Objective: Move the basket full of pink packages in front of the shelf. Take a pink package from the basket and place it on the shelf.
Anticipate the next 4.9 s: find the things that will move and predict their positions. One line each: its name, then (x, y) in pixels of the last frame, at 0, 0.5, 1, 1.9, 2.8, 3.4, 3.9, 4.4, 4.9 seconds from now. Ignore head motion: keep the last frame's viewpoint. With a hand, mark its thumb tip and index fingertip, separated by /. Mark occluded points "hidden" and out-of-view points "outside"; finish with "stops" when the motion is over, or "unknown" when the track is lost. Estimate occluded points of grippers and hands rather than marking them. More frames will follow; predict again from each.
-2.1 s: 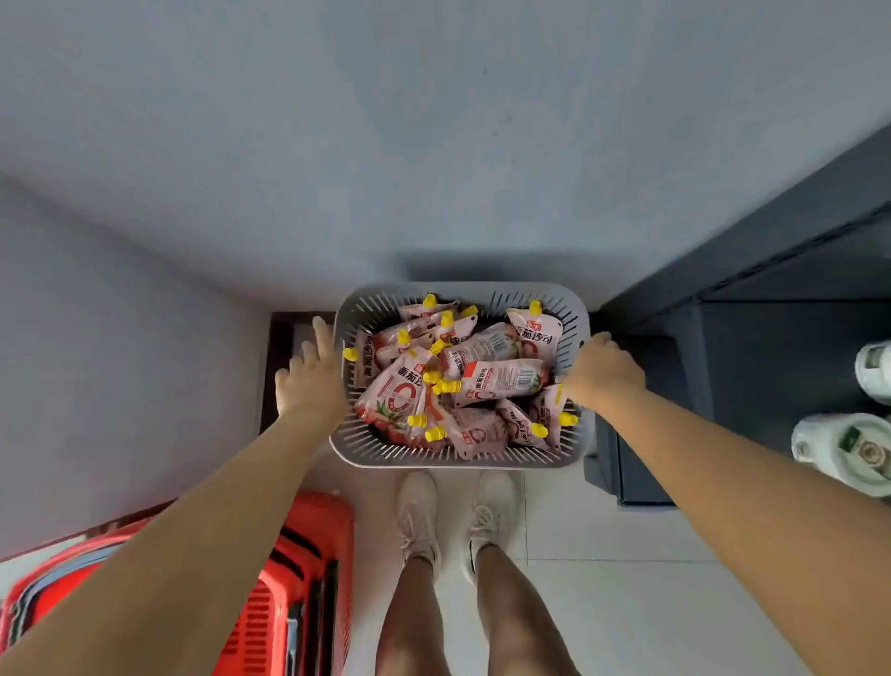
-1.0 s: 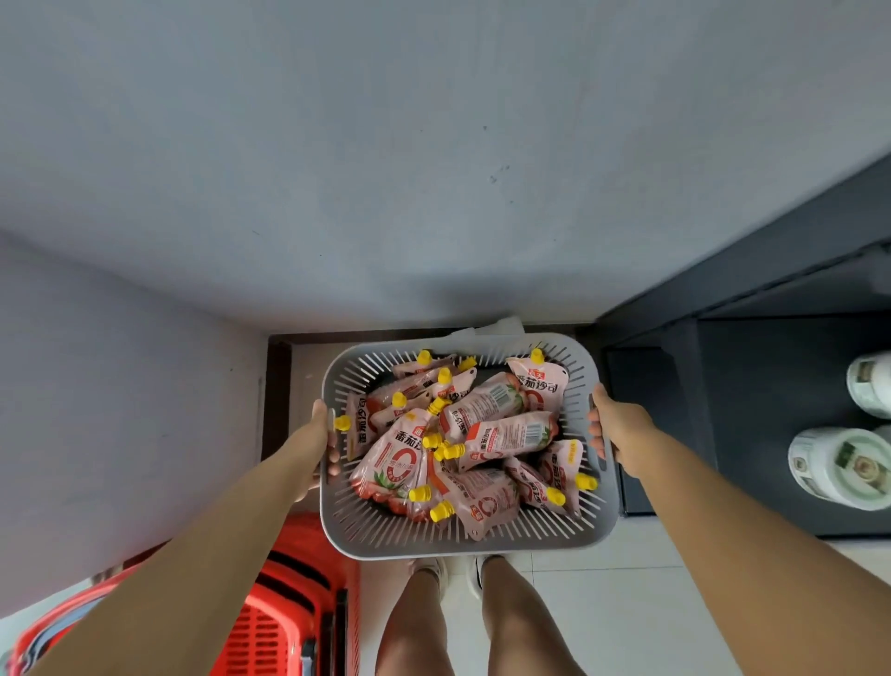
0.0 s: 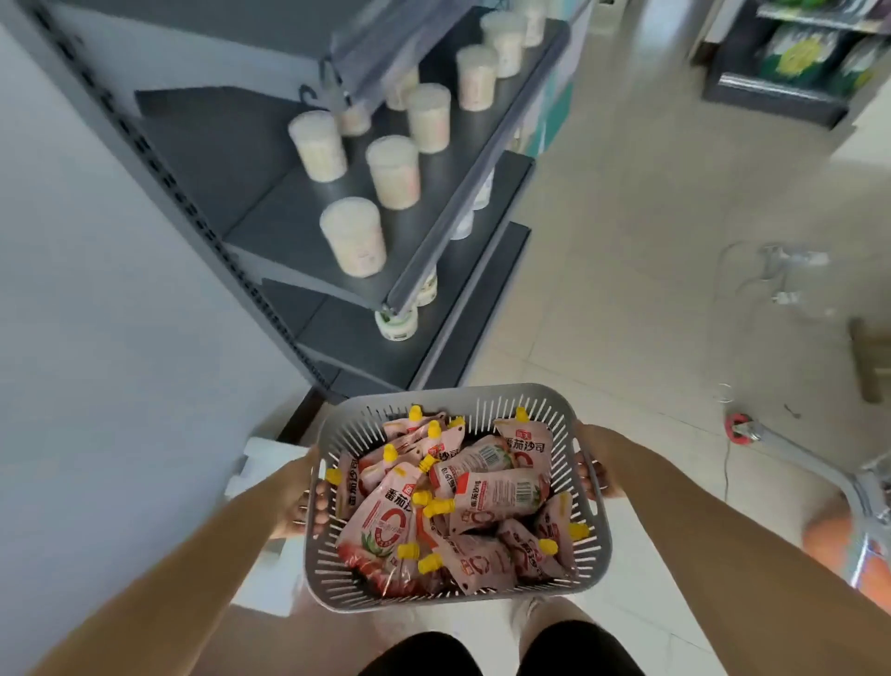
gray plastic basket: (457, 498) (657, 383) (726, 223) (846, 54) outside outside outside outside outside
pink ketchup pouch: (496, 496) (496, 496) (496, 496) (496, 496) (496, 496) (496, 496) (496, 496) (496, 496) outside
left hand: (320, 441)/(318, 490) (562, 293)/(559, 326) (660, 127)/(659, 149) outside outside outside outside outside outside
right hand: (572, 428)/(579, 459) (796, 350)/(809, 375) (865, 203)/(868, 209) outside outside outside outside outside outside

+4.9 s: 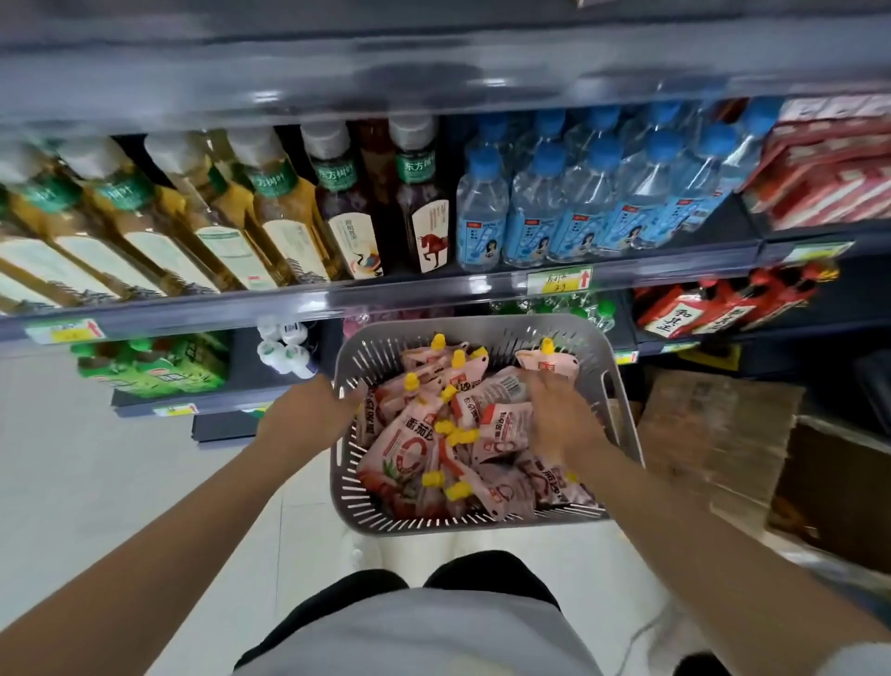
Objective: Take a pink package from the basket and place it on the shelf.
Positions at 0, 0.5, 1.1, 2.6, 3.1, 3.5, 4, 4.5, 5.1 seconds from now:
pink ketchup pouch: (510, 428) (507, 403) (453, 393) (514, 415) (524, 432) (511, 444) (503, 423) (503, 405) outside
pink ketchup pouch: (401, 446) (401, 446) (401, 446) (401, 446) (428, 420) (433, 398) (433, 395) (367, 384) outside
left hand: (363, 381)/(330, 405) (425, 436)/(419, 422) (460, 432)/(470, 397) (404, 451)/(397, 386) (409, 457)/(402, 366) (424, 421)/(415, 352) (418, 450)/(400, 352) (406, 427)/(336, 331) outside
right hand: (534, 429)/(523, 373) (514, 415)/(515, 387) (443, 395)/(483, 374) (522, 399)/(514, 393) (515, 410)/(511, 406) (484, 420)/(540, 394) (467, 451)/(542, 392) (449, 434)/(538, 383) outside

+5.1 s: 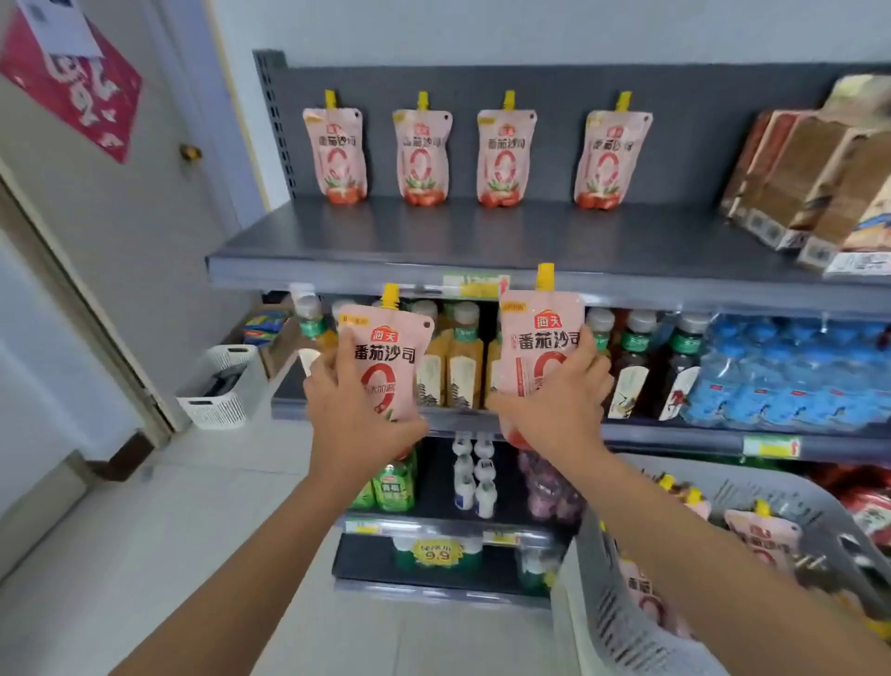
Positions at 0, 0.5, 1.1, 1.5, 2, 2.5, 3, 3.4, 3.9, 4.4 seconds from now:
pink ketchup pouch: (539, 362) (399, 159) (371, 149) (365, 164) (318, 159) (311, 150) stops
pink ketchup pouch: (381, 368) (263, 172) (331, 157) (341, 162) (333, 129) stops
left hand: (422, 418)/(350, 325) (308, 205)/(218, 135) (360, 177)/(306, 146) (368, 183)/(306, 139) (287, 201)/(235, 124) (285, 182)/(262, 113) (467, 344)/(511, 234) (657, 480)/(661, 394) (700, 524)/(708, 452) (728, 545)/(680, 474)
right hand: (485, 397)/(582, 323) (355, 193)/(458, 118) (345, 178)/(414, 126) (341, 191)/(402, 142) (291, 186)/(355, 141) (321, 185)/(376, 125) (545, 287)/(610, 239) (776, 473)/(838, 455) (801, 574)/(781, 523) (701, 569)/(693, 530)

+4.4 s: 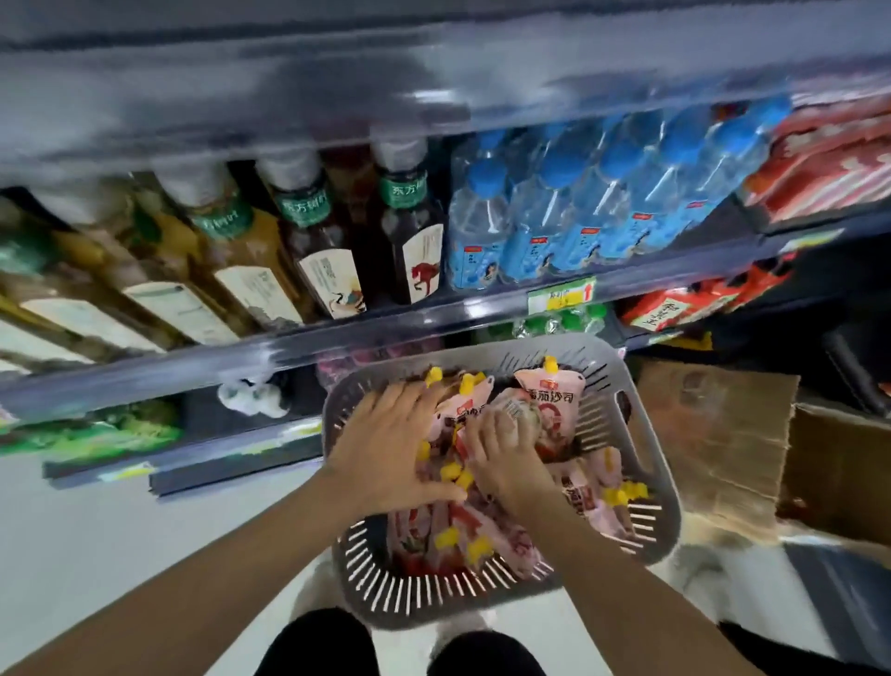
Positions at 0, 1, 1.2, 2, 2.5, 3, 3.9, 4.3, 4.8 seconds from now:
pink ketchup pouch: hidden (423, 465) (422, 458) (454, 467) (450, 430) (395, 423) hidden hidden hidden
pink ketchup pouch: (507, 425) (505, 436) (506, 433) (527, 430) (529, 439) (529, 422) hidden hidden hidden
left hand: (473, 490)/(439, 380) (397, 458)/(392, 418) (393, 448)/(398, 426) (444, 403)/(443, 395) (479, 472)/(420, 396) (438, 472)/(354, 359) unknown
right hand: (480, 457)/(475, 414) (481, 423)/(528, 384) (479, 459)/(543, 395) (503, 424)/(542, 399) (516, 430)/(531, 406) (501, 423)/(526, 371) unknown

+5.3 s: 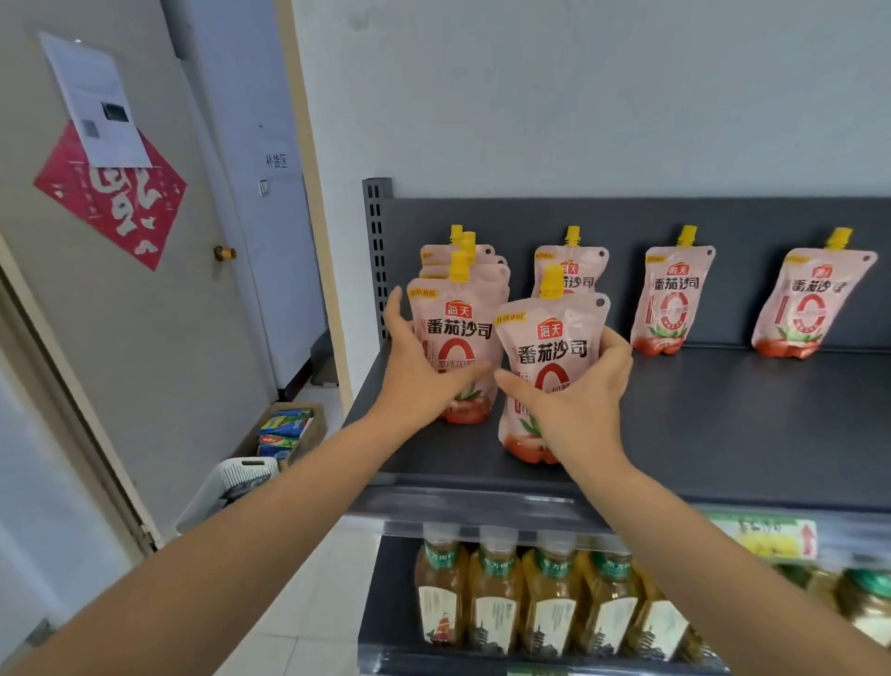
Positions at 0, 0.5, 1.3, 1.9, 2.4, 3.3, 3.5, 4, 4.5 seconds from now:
pink ketchup pouch: (458, 344) (457, 309) stops
pink ketchup pouch: (548, 374) (495, 379) (466, 372) stops
left hand: (494, 363)/(408, 285) (417, 347)/(414, 321) (418, 353)/(428, 362) (503, 429)/(467, 344) outside outside outside outside outside
right hand: (496, 374)/(582, 327) (442, 384)/(526, 332) (430, 383)/(498, 334) (542, 435)/(636, 362) outside outside outside outside outside

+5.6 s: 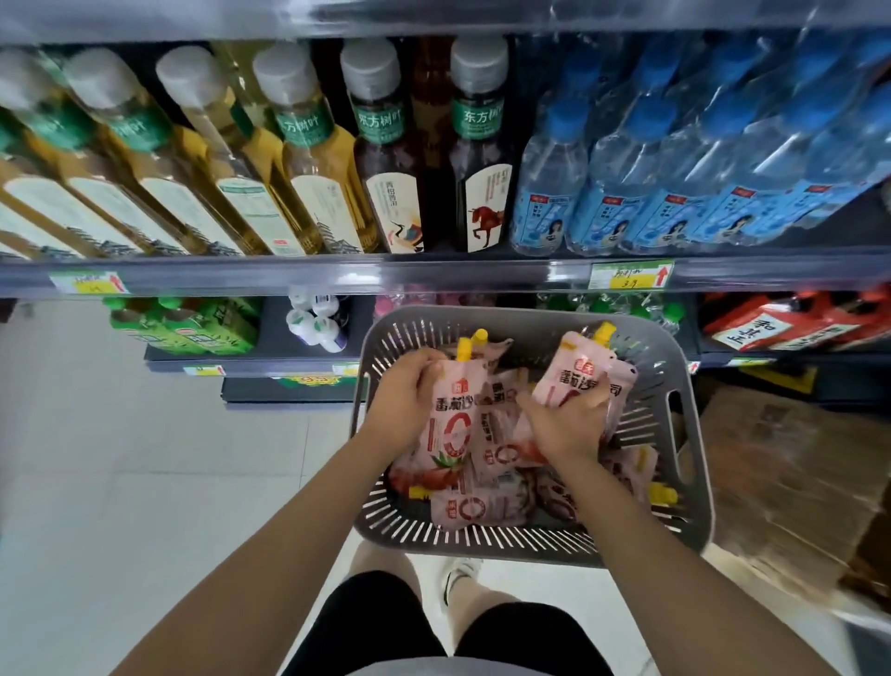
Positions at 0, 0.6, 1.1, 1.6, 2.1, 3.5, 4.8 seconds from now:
pink ketchup pouch: (445, 422) (452, 397) (440, 404) outside outside outside outside
pink ketchup pouch: (565, 393) (585, 406) (571, 389) (2, 174) hidden outside outside
left hand: (435, 362)/(446, 358) (473, 436)/(424, 363) (477, 448)/(448, 355) outside unknown
right hand: (515, 395)/(603, 377) (536, 418)/(626, 388) (504, 398)/(630, 360) outside/(60, 35) unknown

